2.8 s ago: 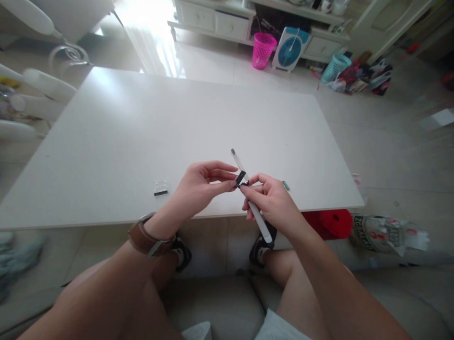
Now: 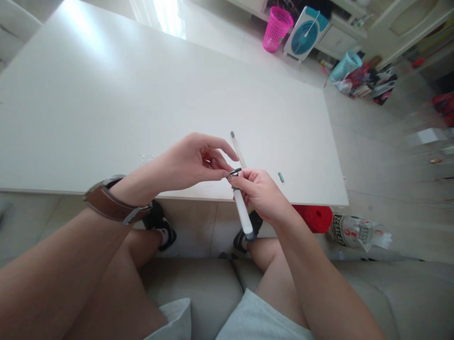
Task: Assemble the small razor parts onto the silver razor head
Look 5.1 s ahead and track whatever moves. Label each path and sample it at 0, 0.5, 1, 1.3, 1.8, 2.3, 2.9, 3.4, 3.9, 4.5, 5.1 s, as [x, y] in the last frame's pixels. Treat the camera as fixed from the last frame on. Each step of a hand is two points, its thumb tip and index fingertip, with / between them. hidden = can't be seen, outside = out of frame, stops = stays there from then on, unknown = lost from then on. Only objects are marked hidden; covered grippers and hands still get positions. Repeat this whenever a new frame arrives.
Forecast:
silver razor handle with grey grip: [242, 208] [241, 207] [241, 209] [242, 210] [242, 209] [243, 209] [237, 203] [256, 156] [267, 156] [307, 173] [322, 194]
black razor blade cartridge: [235, 172] [234, 172] [236, 173] [236, 173] [235, 174] [234, 174] [229, 154] [232, 149] [235, 156] [237, 158] [244, 160]
left hand: [232, 178]/[238, 167] [231, 177]/[236, 166] [231, 176]/[238, 168] [231, 176]/[237, 169] [228, 180]/[237, 171] [229, 179]/[237, 170] [228, 156]/[228, 148] [236, 151]/[225, 142] [242, 159]/[236, 150] [244, 160]/[240, 155] [248, 164]/[243, 161]
right hand: [221, 177]/[236, 188] [225, 177]/[236, 188] [221, 179]/[237, 188] [221, 179]/[237, 189] [221, 179]/[237, 189] [221, 177]/[235, 188] [224, 174]/[233, 181] [253, 155]/[252, 165] [261, 159]/[250, 161] [278, 157]/[290, 146] [270, 182]/[285, 155]

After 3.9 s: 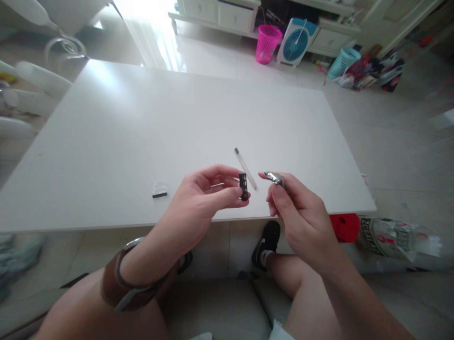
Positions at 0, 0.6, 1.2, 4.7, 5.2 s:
silver razor handle with grey grip: [277, 181] [325, 206] [348, 237] hidden [288, 287]
black razor blade cartridge: [243, 186] [246, 190] [253, 193] [269, 236] [267, 228]
left hand: [250, 189]/[244, 179] [253, 192]/[248, 186] [258, 196]/[252, 193] [268, 250]/[261, 267] [262, 231]/[256, 258]
right hand: [271, 186]/[259, 186] [289, 187]/[300, 174] [285, 215]/[296, 191] unknown

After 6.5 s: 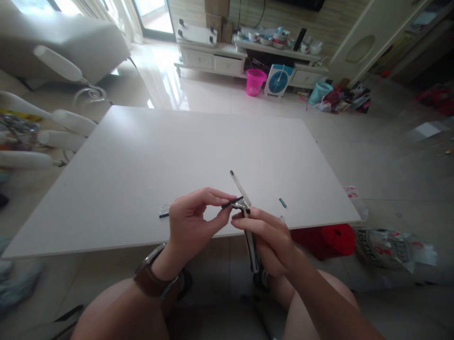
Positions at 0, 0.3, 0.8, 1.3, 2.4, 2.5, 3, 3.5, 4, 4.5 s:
silver razor handle with grey grip: [250, 241] [248, 232] [245, 213] [246, 211] [246, 208] [246, 208] [254, 223] [252, 223] [252, 225] [245, 217]
right hand: [255, 236]/[231, 227] [247, 228]/[233, 225] [247, 227]/[234, 227] [248, 227]/[234, 225] [246, 225]/[234, 223] [246, 225]/[234, 223] [245, 224]/[235, 218] [242, 226]/[242, 214] [242, 231]/[244, 216] [238, 222]/[236, 224]

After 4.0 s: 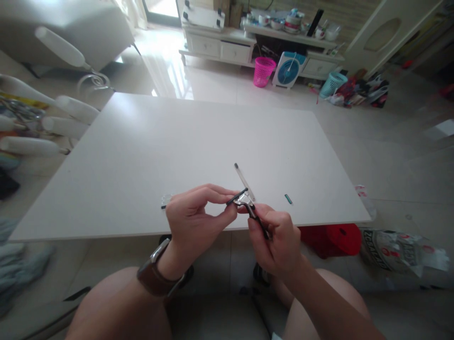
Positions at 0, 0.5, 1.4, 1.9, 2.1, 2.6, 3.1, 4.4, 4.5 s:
silver razor handle with grey grip: [259, 221] [251, 212] [251, 208] [251, 209] [251, 216] [253, 223] stops
left hand: [233, 200]/[232, 206] [234, 198]/[234, 202] [238, 199]/[237, 206] [239, 199]/[237, 208] [240, 200]/[238, 208] [243, 203]/[240, 210] [243, 203]/[240, 206] [248, 201]/[240, 204] [249, 202]/[240, 204]
right hand: [248, 226]/[251, 210] [244, 217]/[241, 219] [244, 213]/[239, 224] [244, 213]/[240, 226] [250, 211]/[244, 231] [252, 211]/[247, 235] [252, 207]/[252, 233] stops

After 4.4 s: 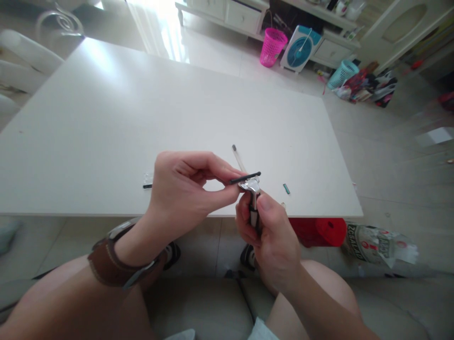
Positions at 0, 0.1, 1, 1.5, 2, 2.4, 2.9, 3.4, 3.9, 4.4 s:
silver razor handle with grey grip: [255, 212] [255, 210] [254, 209] [253, 209] [253, 208] [252, 204] [252, 199] [253, 196] [256, 195] [251, 193]
left hand: [250, 184]/[242, 187] [252, 185]/[241, 186] [247, 184]/[241, 184] [240, 184]/[239, 186] [238, 183]/[240, 188] [237, 182]/[238, 190] [241, 184]/[237, 199] [239, 185]/[237, 198] [242, 182]/[235, 193] [244, 182]/[242, 192]
right hand: [257, 189]/[248, 222] [257, 188]/[248, 221] [254, 189]/[248, 223] [254, 190]/[248, 224] [253, 192]/[248, 222] [253, 192]/[246, 220] [253, 195]/[246, 225] [253, 196]/[252, 232] [256, 192]/[249, 227] [250, 192]/[251, 228]

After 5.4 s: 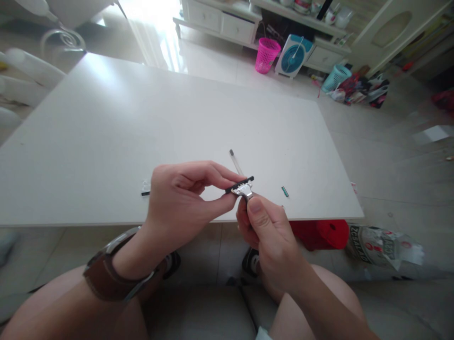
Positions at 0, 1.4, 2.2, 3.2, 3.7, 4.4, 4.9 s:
silver razor handle with grey grip: [248, 200] [248, 204] [250, 207] [243, 198] [247, 209] stops
black razor blade cartridge: [240, 184] [239, 188] [239, 191] [234, 182] [233, 178] [233, 183] [233, 184]
left hand: [234, 189]/[237, 197] [236, 192]/[231, 206] [239, 196]/[229, 208] [231, 187]/[228, 194] [230, 186]/[230, 186] [230, 189]/[227, 191] [230, 190]/[227, 194]
right hand: [246, 201]/[248, 231] [250, 203]/[248, 233] [255, 202]/[252, 233] [241, 191]/[244, 218] [240, 188]/[240, 210] [244, 190]/[240, 221] [246, 191]/[239, 222]

